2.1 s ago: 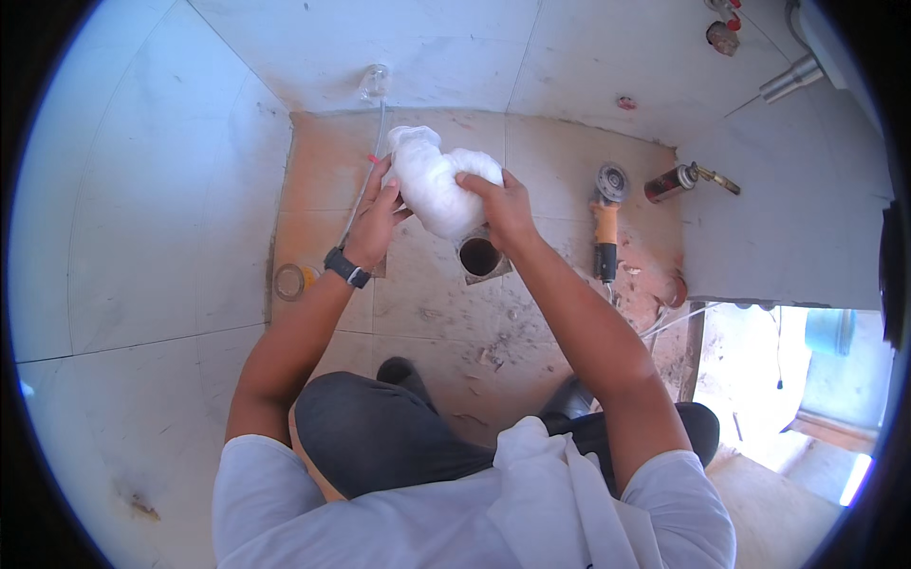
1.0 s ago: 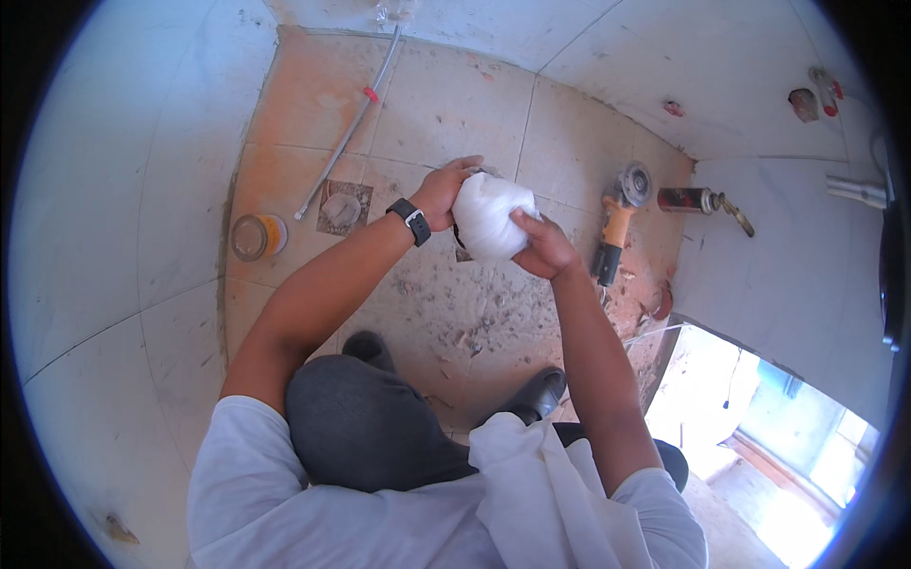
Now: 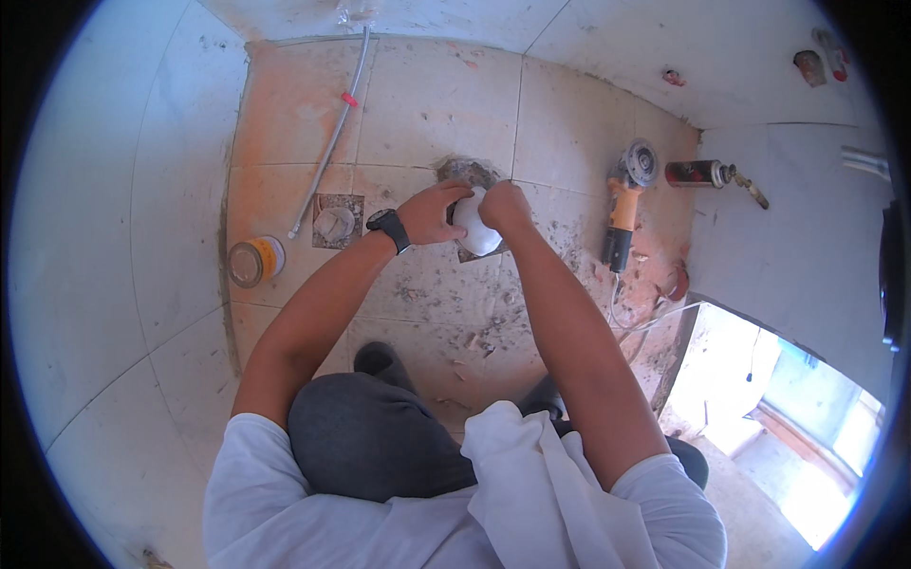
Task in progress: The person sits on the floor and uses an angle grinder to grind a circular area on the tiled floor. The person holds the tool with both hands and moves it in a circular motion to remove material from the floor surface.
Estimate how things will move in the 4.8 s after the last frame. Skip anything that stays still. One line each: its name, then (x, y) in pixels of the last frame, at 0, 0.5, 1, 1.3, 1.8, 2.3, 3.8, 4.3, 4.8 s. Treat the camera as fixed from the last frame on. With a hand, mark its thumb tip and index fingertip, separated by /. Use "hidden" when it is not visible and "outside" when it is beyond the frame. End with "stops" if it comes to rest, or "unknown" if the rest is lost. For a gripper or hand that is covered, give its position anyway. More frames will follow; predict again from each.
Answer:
white foam wad: (478, 225) (482, 235) (480, 232) (472, 225) (458, 222) (460, 222) hidden (469, 215) (471, 220)
left hand: (462, 233)/(472, 194) (473, 234)/(474, 212) (481, 223)/(470, 219) (468, 213)/(461, 212) (460, 167)/(460, 161) (443, 169)/(441, 167) (430, 181)/(429, 183) (416, 186)/(419, 186) (418, 190)/(420, 189)
right hand: (487, 204)/(490, 204) (478, 213)/(479, 216) (478, 253)/(487, 217) (469, 237)/(478, 220) (467, 224)/(468, 222) (471, 232)/(470, 218) (467, 222)/(465, 218) (468, 245)/(470, 244) (461, 223)/(462, 219)

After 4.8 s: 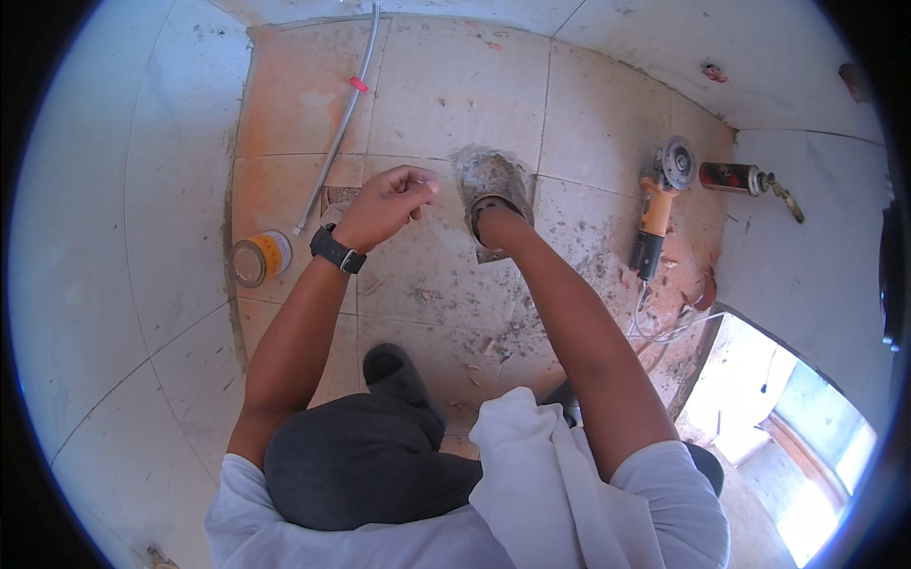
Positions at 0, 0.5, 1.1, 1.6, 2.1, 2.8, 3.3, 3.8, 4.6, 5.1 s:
orange and black angle grinder: (656, 211) (656, 211) (656, 211) (656, 211) (656, 211) (656, 193) (532, 228) (569, 212) (634, 284) (634, 284)
left hand: (433, 186)/(436, 184) (393, 181)/(399, 176) (423, 213)/(419, 185) (406, 290)/(398, 272) (411, 170)/(396, 153) (545, 248)/(523, 253) (562, 232)/(554, 223) (582, 236)/(572, 234) (250, 54)/(381, 47) (518, 506)/(518, 433)
right hand: (482, 218)/(483, 213) (520, 200)/(516, 196) (492, 213)/(493, 212) (459, 209)/(461, 211) (652, 159)/(662, 169) (636, 224)/(643, 231) (534, 303)/(540, 288) (558, 275)/(577, 255) outside/(663, 568) outside

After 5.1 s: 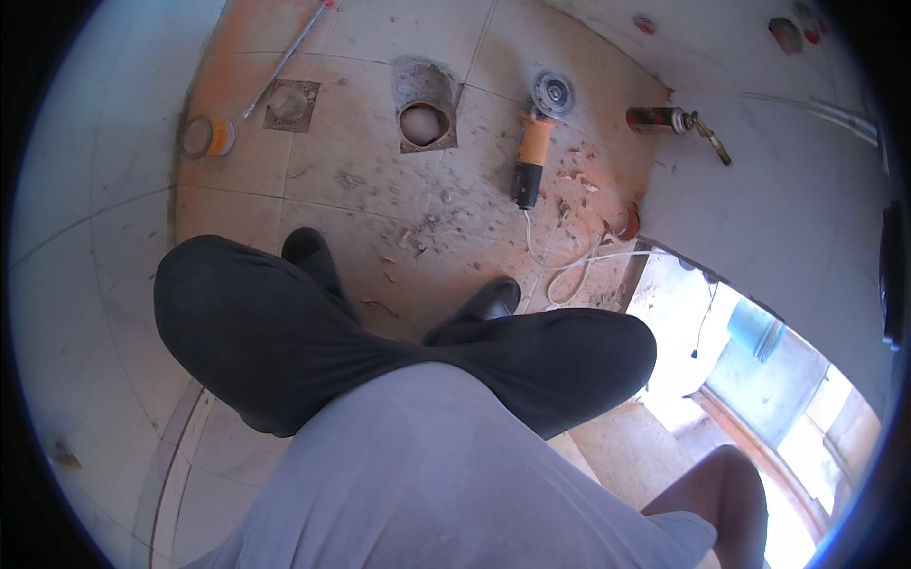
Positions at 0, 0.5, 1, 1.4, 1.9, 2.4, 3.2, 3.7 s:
orange and black angle grinder: (535, 142) (535, 142) (534, 140) (543, 132) (486, 125) (480, 124) (434, 132) (397, 120)
left hand: (390, 202)/(401, 166) (297, 224)/(327, 149) (388, 47)/(355, 34) (481, 143)/(474, 150) (506, 119)/(499, 115) (502, 129)/(489, 123) (451, 135)/(441, 137) (402, 122)/(408, 124)
right hand: (631, 489)/(609, 470) (638, 472)/(622, 408) (506, 178)/(537, 173) (523, 171)/(544, 176) (472, 182)/(483, 173) (469, 177)/(494, 157) (435, 182)/(457, 162) (415, 177)/(428, 162)

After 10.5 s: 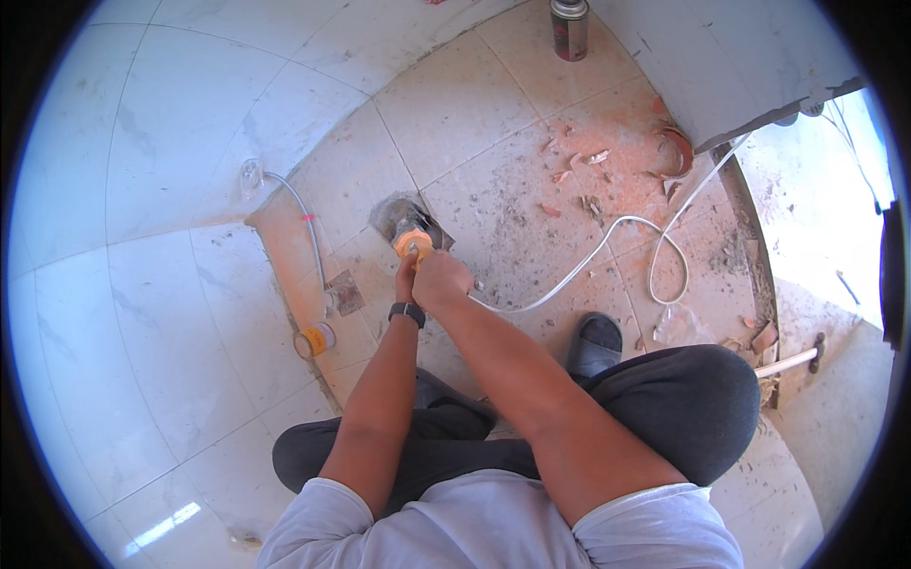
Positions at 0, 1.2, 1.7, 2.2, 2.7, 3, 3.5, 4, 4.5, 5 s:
orange and black angle grinder: (414, 246) (413, 246) (414, 246) (416, 246) (415, 246) (409, 252) (399, 259) (425, 244) (448, 226) (450, 231)
left hand: (410, 250)/(428, 252) (414, 249)/(428, 246) (413, 248)/(429, 246) (412, 249)/(430, 249) (414, 249)/(432, 249) (407, 255)/(425, 251) (395, 266)/(412, 257) (431, 242)/(435, 240) (453, 215)/(461, 228) (455, 222)/(473, 232)
right hand: (420, 278)/(435, 269) (429, 285)/(439, 271) (431, 286)/(441, 270) (428, 289)/(440, 272) (427, 291)/(439, 272) (422, 285)/(437, 268) (415, 292)/(431, 270) (453, 277)/(462, 248) (476, 256)/(485, 239) (465, 259)/(479, 250)

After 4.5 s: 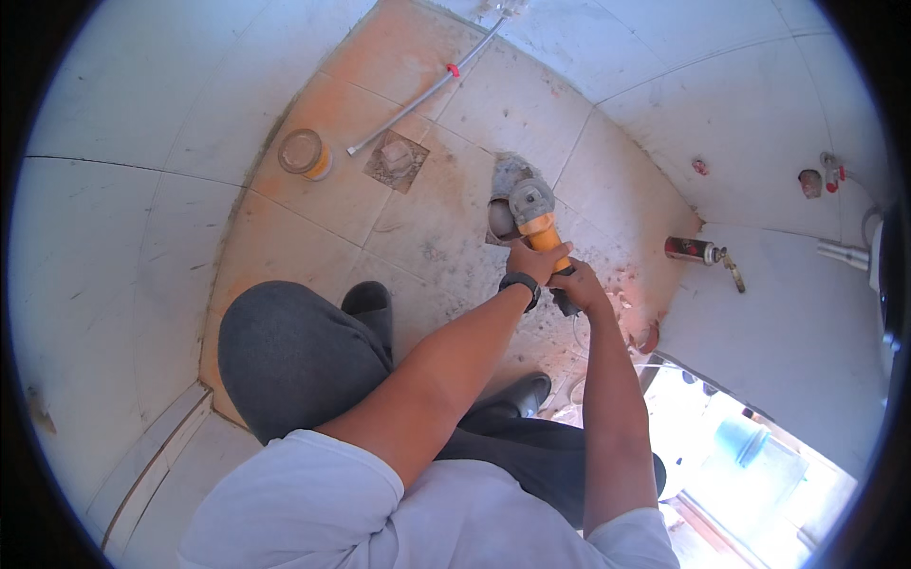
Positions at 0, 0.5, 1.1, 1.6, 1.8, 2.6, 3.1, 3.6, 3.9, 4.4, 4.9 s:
orange and black angle grinder: (542, 238) (530, 237) (525, 235) stops
left hand: (565, 244)/(536, 244) (545, 240)/(527, 249) (542, 237)/(519, 253) (542, 234)/(521, 251) (542, 235)/(520, 251) (543, 236)/(522, 250) (544, 234)/(520, 249) (539, 231)/(512, 245) (536, 230)/(506, 236) (535, 229)/(513, 234) (543, 232)/(520, 246)
right hand: (546, 282)/(550, 273) (534, 273)/(536, 273) stops

